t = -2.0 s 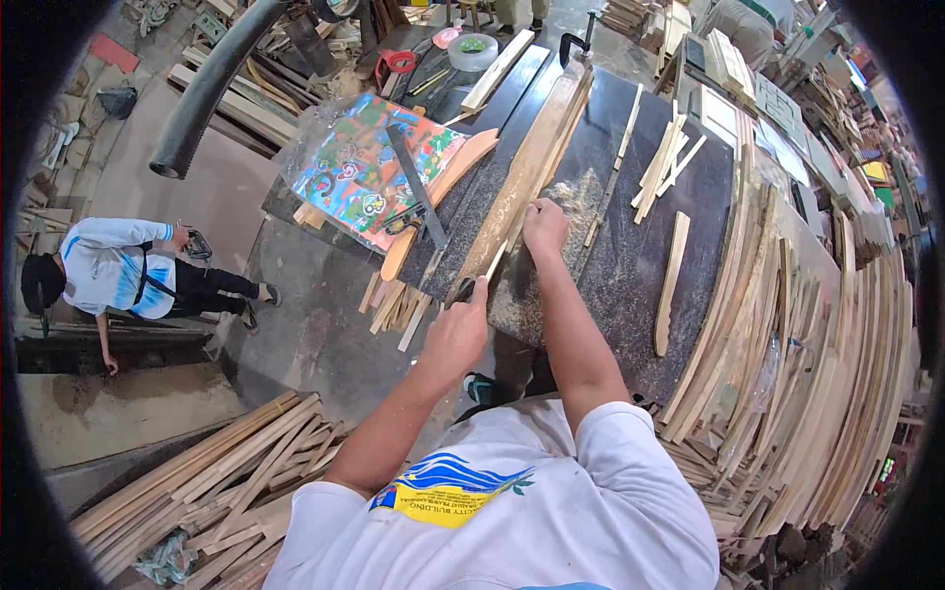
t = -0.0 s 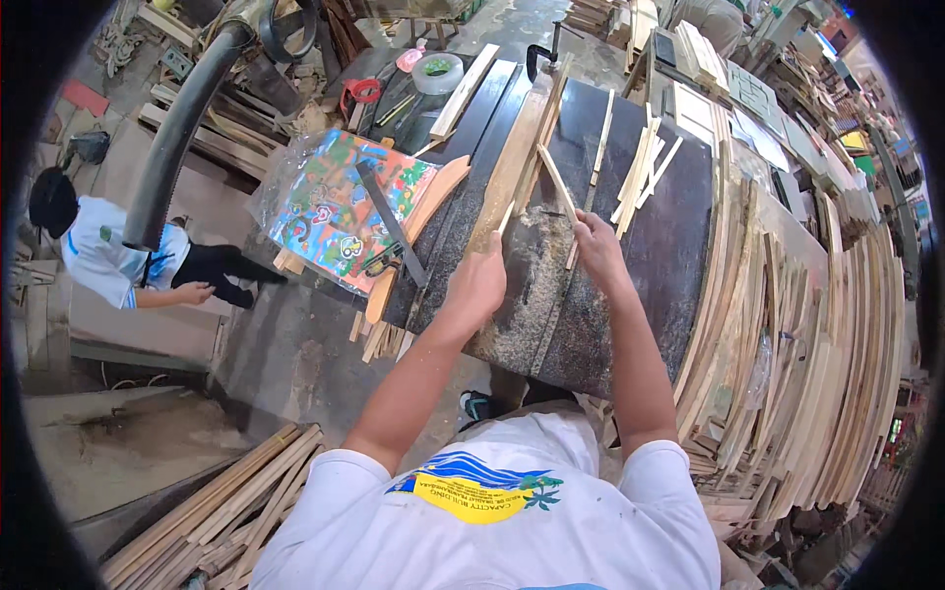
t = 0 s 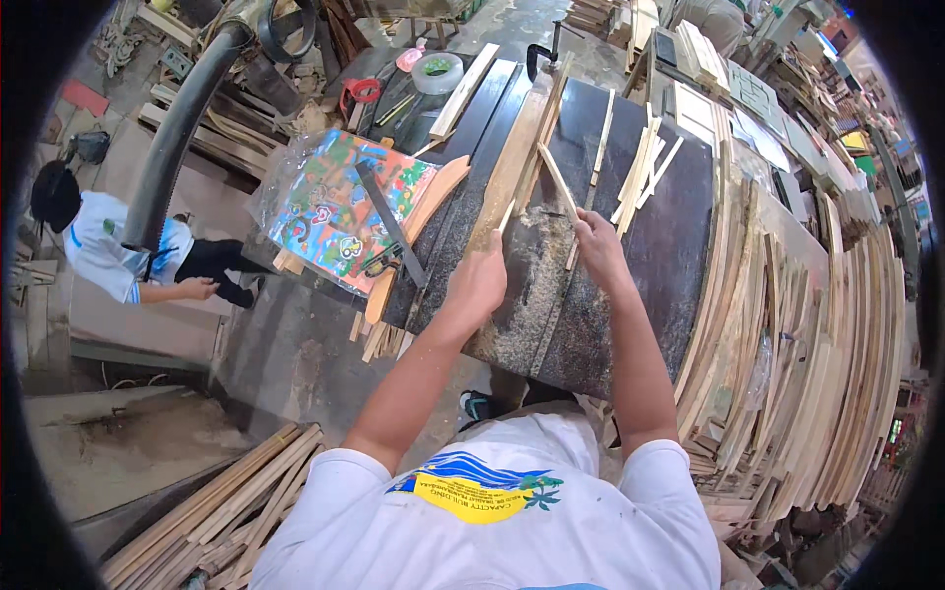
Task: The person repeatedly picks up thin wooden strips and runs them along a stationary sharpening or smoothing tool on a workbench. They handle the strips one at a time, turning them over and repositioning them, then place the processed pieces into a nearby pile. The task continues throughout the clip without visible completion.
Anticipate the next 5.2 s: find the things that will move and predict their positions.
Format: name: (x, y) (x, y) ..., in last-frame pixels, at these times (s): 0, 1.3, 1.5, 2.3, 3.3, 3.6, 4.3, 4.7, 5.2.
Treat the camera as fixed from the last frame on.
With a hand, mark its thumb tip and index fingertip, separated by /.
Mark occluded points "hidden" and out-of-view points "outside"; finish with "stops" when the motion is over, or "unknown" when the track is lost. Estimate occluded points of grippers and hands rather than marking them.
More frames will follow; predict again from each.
notched wooden push stick: (503, 224) (531, 111) (519, 110) (468, 198) (506, 271) (545, 299) (431, 400) (433, 377) (422, 361)
curved wooden push stick: (563, 192) (582, 128) (584, 121) (622, 204) (658, 266) stops
thin pale wooden strip: (537, 143) (573, 63) (580, 56) (598, 148) (594, 196) (587, 192) (465, 333) (478, 307) (487, 282)
left hand: (491, 262)/(488, 236) (517, 157)/(513, 129) (502, 157)/(495, 125) (451, 260)/(445, 221) (513, 327)/(501, 320) (544, 349)/(527, 340) (434, 442)/(430, 435) (442, 417)/(431, 413) (449, 401)/(419, 392)
right hand: (579, 224)/(577, 215) (592, 149)/(591, 145) (595, 146)/(597, 148) (641, 251)/(642, 234) (574, 287)/(570, 291) (552, 310)/(550, 312) (489, 290)/(491, 279) (498, 260)/(500, 252) (506, 239)/(510, 234)

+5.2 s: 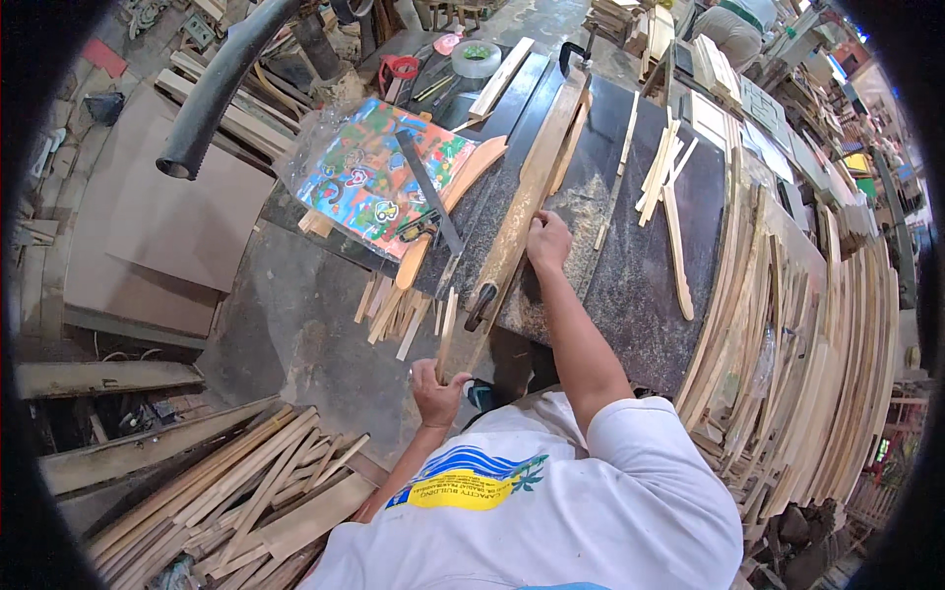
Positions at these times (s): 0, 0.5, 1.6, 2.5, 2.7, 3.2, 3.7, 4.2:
notched wooden push stick: (446, 333) (460, 302) (472, 350) (488, 319) (497, 305) (506, 284) (505, 284) (512, 273)
curved wooden push stick: (678, 252) (678, 252) (678, 252) (678, 252) (678, 252) (678, 252) (590, 245) (576, 228)
thin pale wooden strip: (515, 258) (523, 234) (527, 234) (532, 216) (537, 209) (544, 188) (546, 179) (555, 169)
left hand: (472, 375)/(440, 365) (480, 350)/(452, 334) (450, 403)/(448, 369) (469, 379)/(467, 344) (478, 364)/(476, 327) (488, 341)/(483, 306) (491, 337)/(486, 305) (497, 325)/(491, 295)
right hand: (536, 219)/(539, 215) (530, 234)/(532, 235) (524, 243)/(526, 244) (522, 243)/(524, 244) (528, 233)/(530, 234) (607, 234)/(620, 223) (604, 291)/(607, 278) (591, 270)/(593, 257)

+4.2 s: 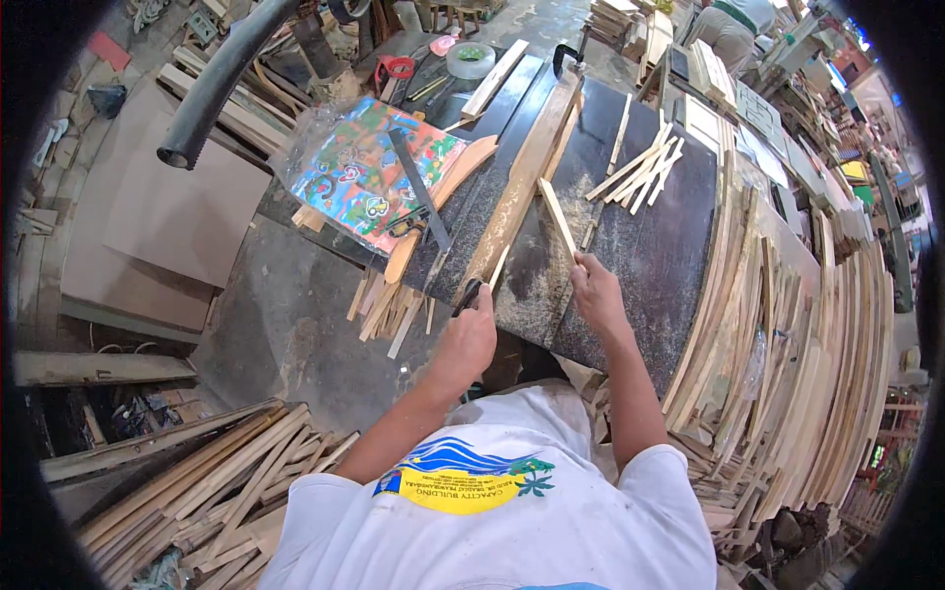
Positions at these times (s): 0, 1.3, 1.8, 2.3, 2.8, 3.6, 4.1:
notched wooden push stick: (498, 268) (526, 203) (530, 198) (536, 180) (546, 151) (595, 198) (599, 321)
curved wooden push stick: (561, 224) (569, 197) (590, 151) (592, 131) (597, 109) (674, 233) (674, 256)
thin pale wooden strip: (542, 167) (564, 129) (563, 122) (567, 116) (575, 92) hidden hidden
left hand: (482, 320)/(477, 290) (515, 238)/(510, 220) (516, 233)/(510, 213) (524, 214)/(519, 195) (533, 179)/(527, 163) (560, 239)/(563, 204) (560, 356)/(575, 326)
right hand: (577, 267)/(579, 255) (581, 240)/(582, 230) (603, 178)/(602, 174) (605, 158)/(605, 156) (603, 133)/(603, 132) (653, 263)/(664, 260) (678, 366)/(684, 364)

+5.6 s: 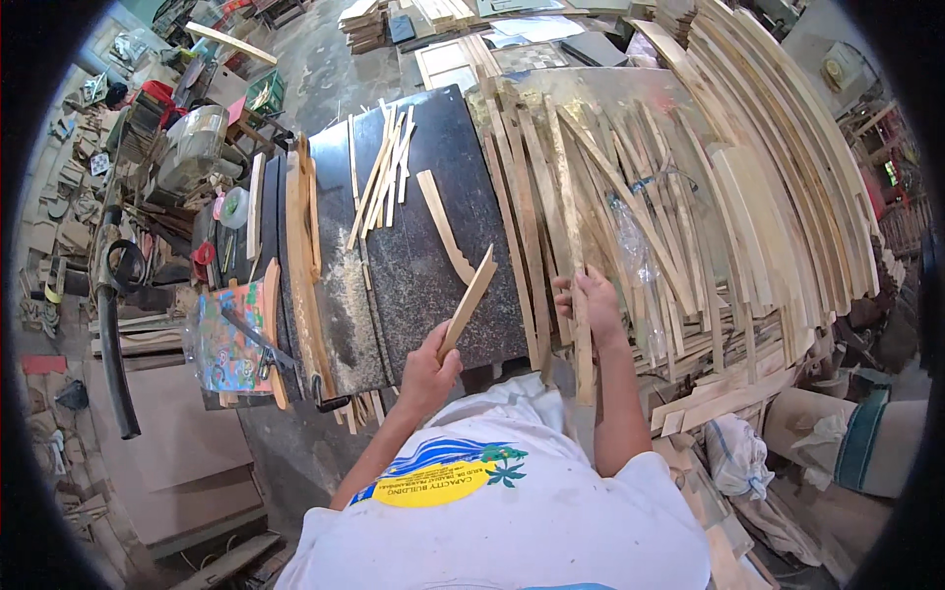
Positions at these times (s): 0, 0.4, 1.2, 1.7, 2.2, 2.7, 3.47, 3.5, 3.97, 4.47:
notched wooden push stick: (468, 302) (472, 302) (458, 300) (456, 299) (439, 307) (439, 305) stops
rough square wooden batten: (571, 236) (577, 259) (539, 236) (548, 239) (575, 226) (570, 235) stops
greenish wooden batten: hidden hidden hidden hidden (549, 224) (548, 221) (523, 226) (522, 226) (499, 229) (493, 239)
left hand: (454, 353)/(454, 322) (459, 357)/(459, 327) (451, 358)/(455, 340) (449, 356)/(453, 339) (437, 361)/(441, 345) stops
right hand: (579, 272)/(568, 265) (592, 253)/(568, 249) (556, 194)/(528, 179) (565, 191)/(534, 179) (600, 293)/(609, 278) (542, 304)/(541, 293) (549, 241)/(524, 238) (548, 240)/(523, 237) (529, 227)/(508, 220) (528, 234)/(504, 228)

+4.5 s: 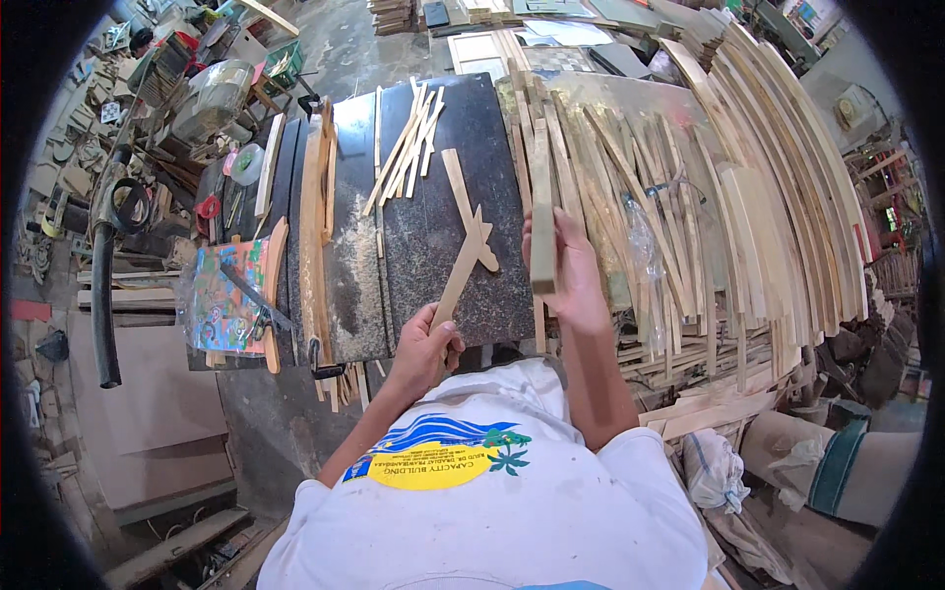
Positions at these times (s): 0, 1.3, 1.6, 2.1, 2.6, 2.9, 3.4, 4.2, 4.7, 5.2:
notched wooden push stick: (461, 270) (457, 276) (458, 278) (463, 268) (461, 268) (463, 268) (465, 272) (455, 299) (501, 275) (542, 263)
greenish wooden batten: (542, 204) (589, 225) stops
light tan wooden batten: hidden (536, 195) (539, 189) (524, 180) (523, 144) (524, 148) (559, 185) (571, 222) stops
slender wooden strip: (647, 202) (647, 202) (647, 202) (647, 202) (647, 202) (647, 202) (647, 202) (647, 202) (634, 203) (631, 240)
left hand: (453, 323)/(457, 309) (452, 326)/(456, 314) (449, 328)/(454, 316) (454, 323)/(460, 310) (455, 319)/(459, 306) (457, 321)/(461, 308) (458, 323)/(463, 312) (442, 344)/(448, 332) (483, 319)/(487, 310) (524, 308)/(524, 300)
right hand: (558, 214)/(535, 206) (548, 285)/(551, 279) (547, 276)/(543, 273) (528, 239)/(532, 238) (539, 163)/(535, 171) (539, 170)/(534, 177) (575, 267)/(563, 251) (585, 338)/(590, 335) (651, 291)/(654, 290) (689, 288)/(689, 291)

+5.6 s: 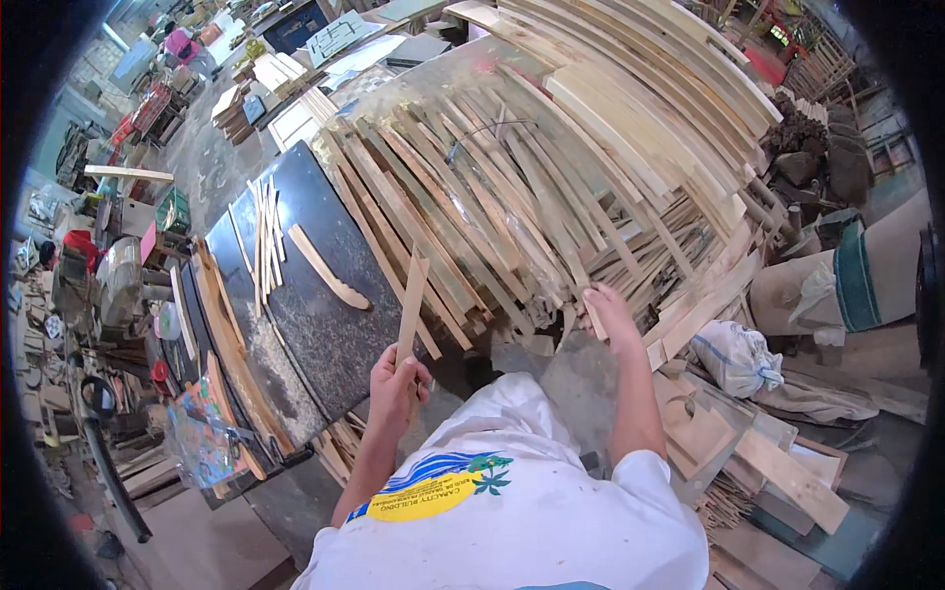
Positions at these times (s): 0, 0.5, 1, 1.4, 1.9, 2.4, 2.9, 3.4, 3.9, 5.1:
notched wooden push stick: (411, 307) (482, 374) (467, 358) (533, 347) (504, 383) (461, 430) (506, 359) (493, 376) (352, 478) (337, 480)
long pale wooden slat: (554, 229) (562, 291) (567, 275) (556, 298) (555, 322) (546, 365) (580, 289) (511, 307) (336, 406) (277, 405)
left hand: (413, 357)/(416, 347) (480, 419)/(484, 407) (477, 404)/(476, 390) (554, 386)/(542, 374) (514, 446)/(506, 430) (479, 488)/(475, 468) (526, 418)/(522, 402) (514, 431)/(524, 413) (395, 506)/(388, 491) (365, 501)/(363, 498)
right hand: (589, 289)/(580, 297) (598, 330)/(562, 322) (586, 301)/(565, 303) (567, 337)/(548, 336) (567, 250)/(556, 258) (618, 187)/(599, 191) (537, 378)/(543, 338) (522, 356)/(516, 305) (337, 404)/(334, 360) (293, 408)/(295, 398)

